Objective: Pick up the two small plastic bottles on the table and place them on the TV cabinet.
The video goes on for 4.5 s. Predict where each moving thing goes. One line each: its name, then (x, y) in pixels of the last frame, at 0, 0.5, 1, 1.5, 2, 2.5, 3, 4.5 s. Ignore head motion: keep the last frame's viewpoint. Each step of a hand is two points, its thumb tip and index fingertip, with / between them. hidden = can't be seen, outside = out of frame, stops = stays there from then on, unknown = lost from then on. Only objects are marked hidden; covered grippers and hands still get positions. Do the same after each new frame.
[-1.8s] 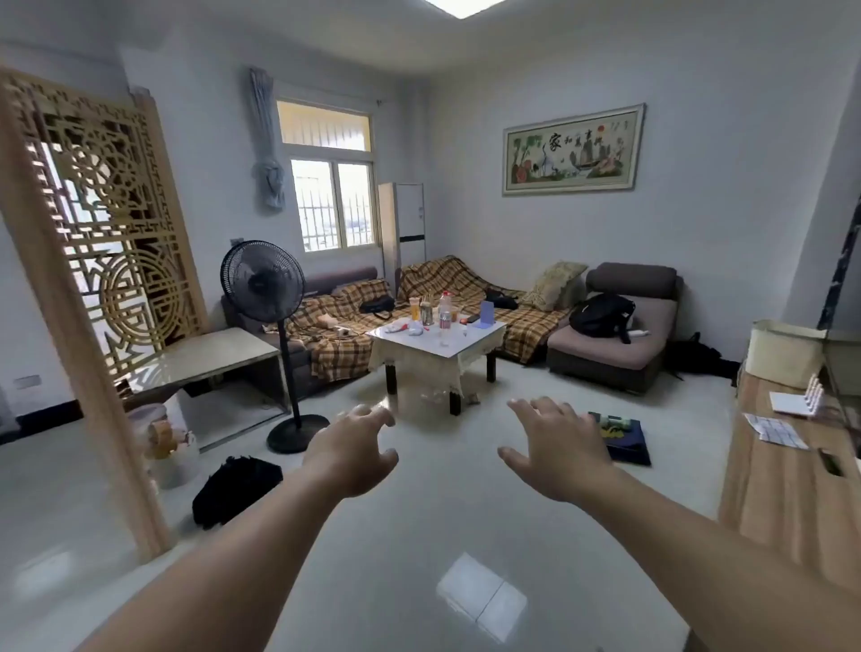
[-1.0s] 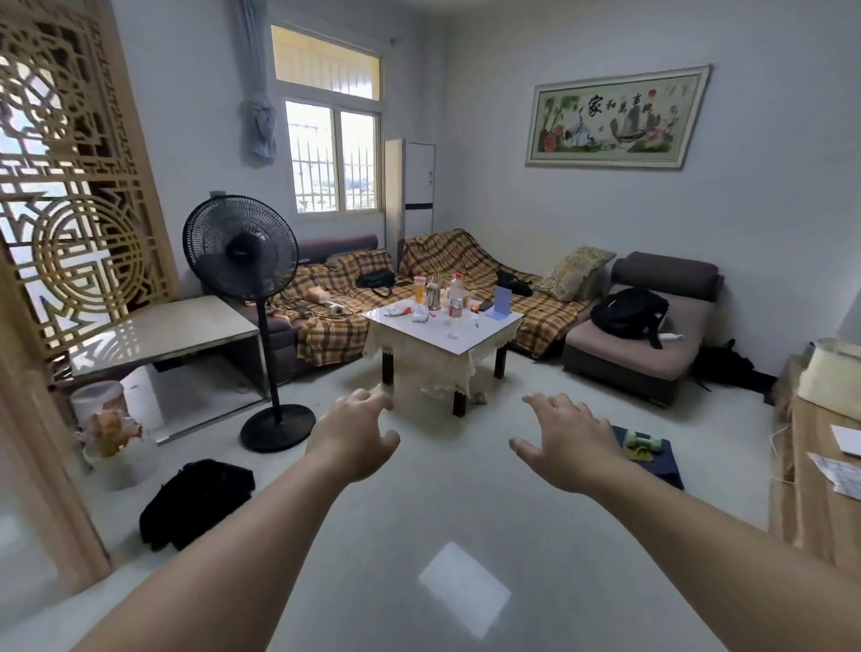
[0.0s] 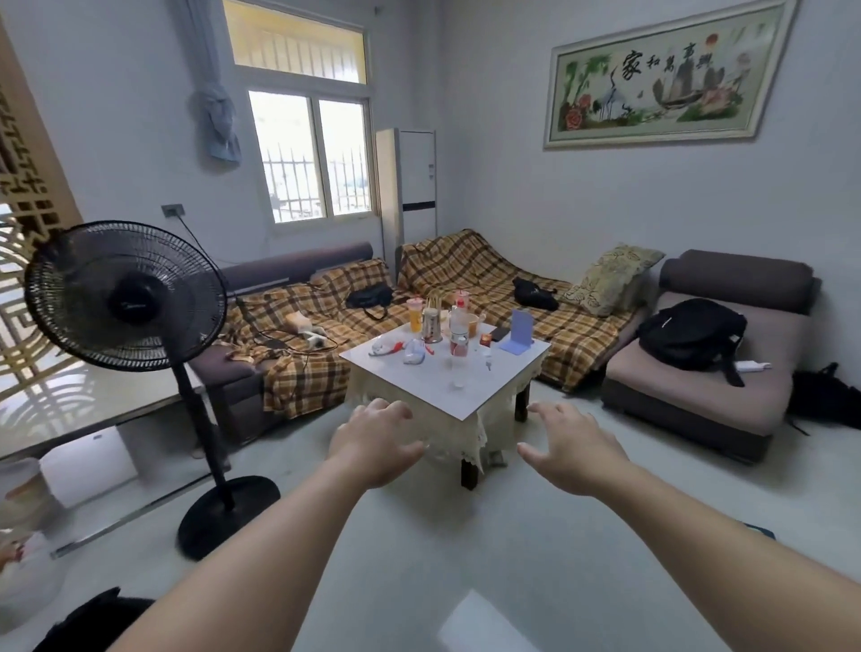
small clear unlabeled plastic bottle: (459, 371) (459, 371) (459, 371) (459, 371) (459, 371) (460, 369) (438, 343) (440, 305)
small plastic bottle with red-and-white label: hidden hidden hidden (453, 313) (453, 313) (453, 313) (453, 311) (467, 289)
left hand: (426, 438)/(412, 416) (419, 341)/(415, 332) (440, 313)/(435, 308) (453, 309)/(449, 306) (461, 336)/(460, 334) (457, 336)/(454, 338) (440, 314)/(434, 313) (443, 281)/(440, 279)
right hand: (515, 440)/(528, 406) (475, 328)/(486, 311) (476, 301)/(484, 290) (473, 292)/(479, 285) (467, 300)/(471, 296) (464, 295)/(466, 293) (454, 297)/(454, 299) (464, 277)/(464, 277)

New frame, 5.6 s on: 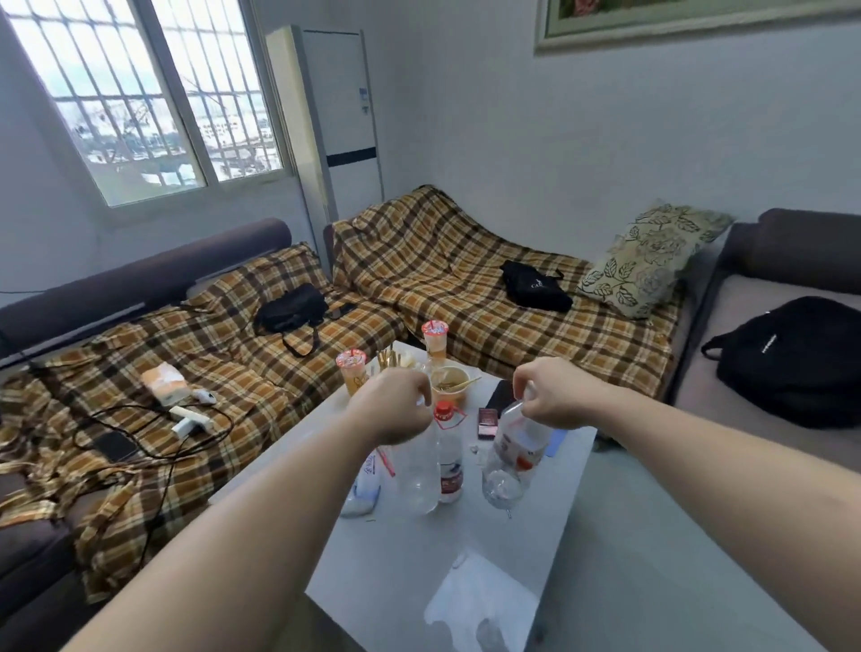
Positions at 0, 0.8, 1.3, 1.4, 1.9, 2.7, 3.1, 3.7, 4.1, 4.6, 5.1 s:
small clear unlabeled plastic bottle: (418, 467) (589, 553) outside outside hidden hidden hidden hidden hidden hidden hidden
small plastic bottle with red-and-white label: (515, 450) (687, 608) outside outside hidden hidden hidden hidden hidden hidden hidden
left hand: (429, 406)/(430, 399) (646, 532)/(649, 514) outside outside unknown
right hand: (521, 399)/(516, 400) (733, 588)/(732, 575) outside unknown

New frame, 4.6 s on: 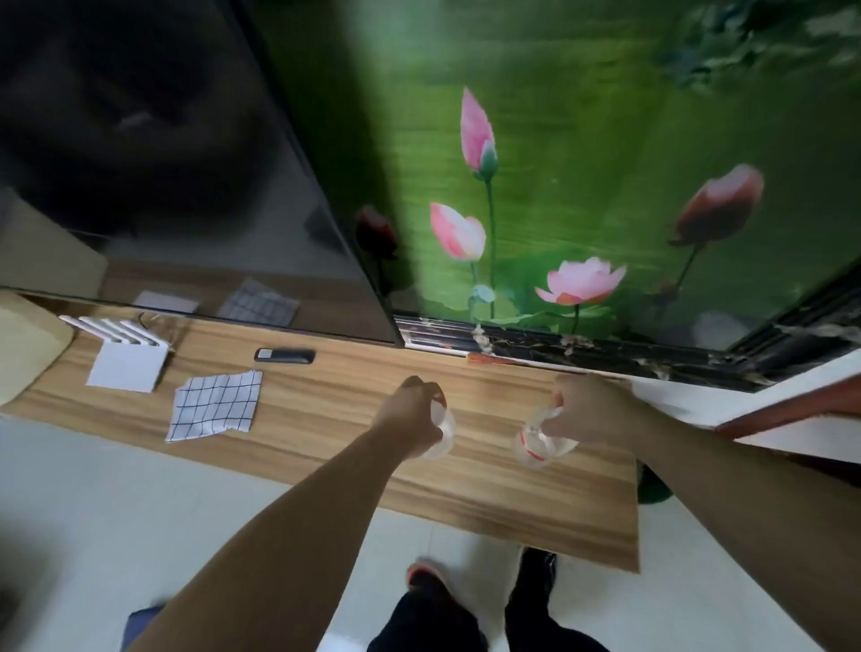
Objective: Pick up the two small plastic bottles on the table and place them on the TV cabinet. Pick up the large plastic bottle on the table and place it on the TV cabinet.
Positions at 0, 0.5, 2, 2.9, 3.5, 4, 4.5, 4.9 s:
small clear unlabeled plastic bottle: (439, 430) (481, 399) (489, 367) (485, 376) (485, 376) hidden hidden hidden
small plastic bottle with red-and-white label: (543, 438) (566, 420) (513, 375) (517, 381) (517, 381) hidden hidden hidden
left hand: (432, 430)/(442, 404) (484, 392)/(472, 377) (489, 366)/(481, 346) (455, 331)/(447, 303) (127, 534)/(111, 483) outside unknown
right hand: (545, 426)/(559, 417) (561, 412)/(565, 393) (513, 371)/(515, 355) (514, 319)/(519, 286) (242, 481)/(237, 420) outside unknown

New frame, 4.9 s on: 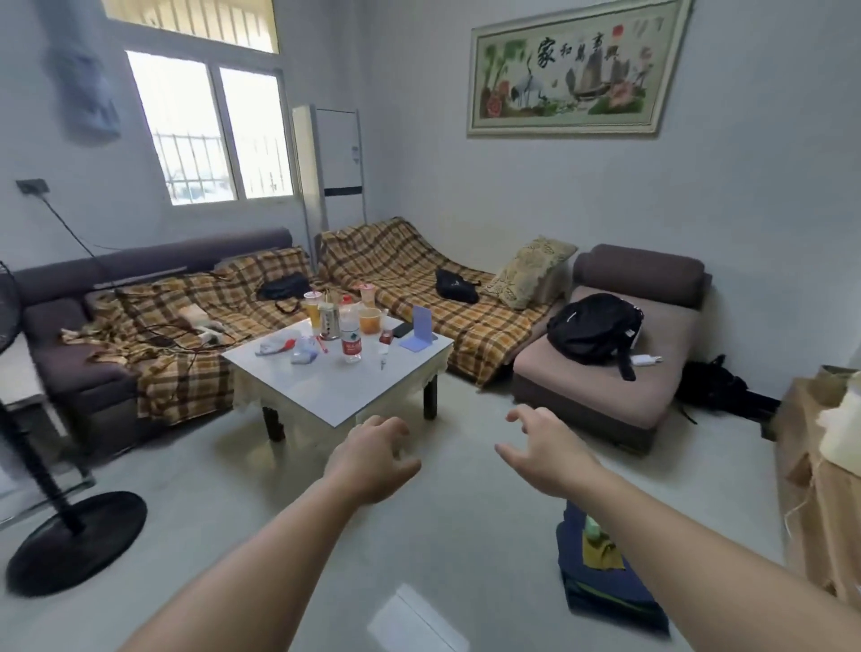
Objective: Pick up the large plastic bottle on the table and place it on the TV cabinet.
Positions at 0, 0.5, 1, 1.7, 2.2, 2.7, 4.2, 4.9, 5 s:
large plastic bottle with red cap and handle: (350, 332) (350, 332) (350, 332) (350, 332) (350, 332) (350, 332) (359, 305) (379, 317) (380, 323)
left hand: (417, 455)/(411, 430) (255, 431)/(253, 411) (266, 371)/(263, 361) (296, 309)/(295, 305) (319, 293)/(317, 291) (337, 312)/(328, 307) (361, 298)/(355, 288) (371, 311)/(380, 298) (372, 316)/(382, 302)
right hand: (494, 439)/(504, 413) (324, 412)/(340, 389) (322, 361)/(333, 348) (335, 302)/(344, 295) (343, 282)/(350, 279) (345, 290)/(349, 289) (349, 267)/(356, 268) (374, 268)/(383, 273) (376, 270)/(386, 276)

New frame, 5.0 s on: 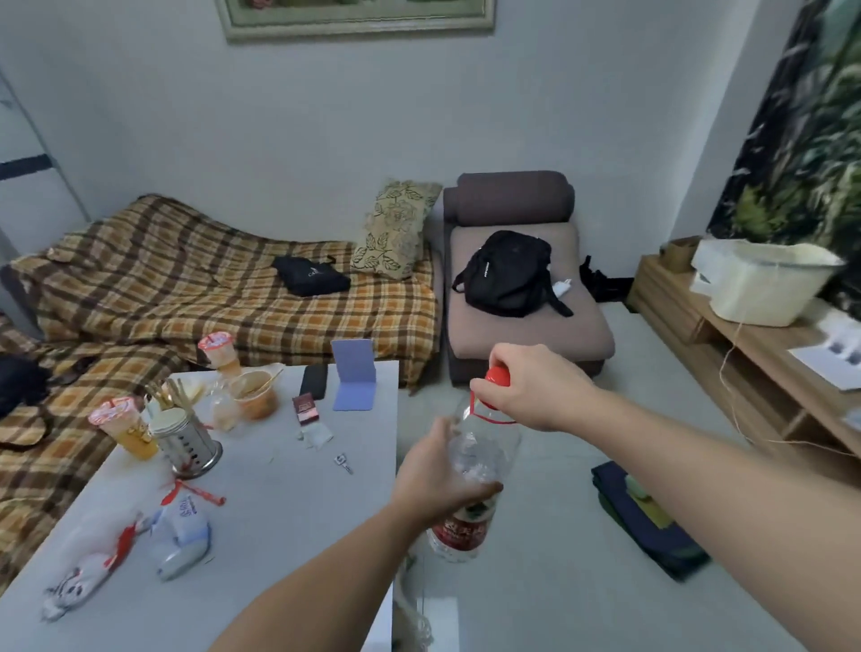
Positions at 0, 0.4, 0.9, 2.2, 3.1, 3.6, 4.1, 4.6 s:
large plastic bottle with red cap and handle: (474, 468) (601, 542) outside outside outside outside outside outside
left hand: (504, 484)/(466, 426) (641, 590)/(612, 496) outside outside outside outside outside outside
right hand: (469, 378)/(496, 380) (639, 442)/(687, 469) outside outside outside outside outside outside

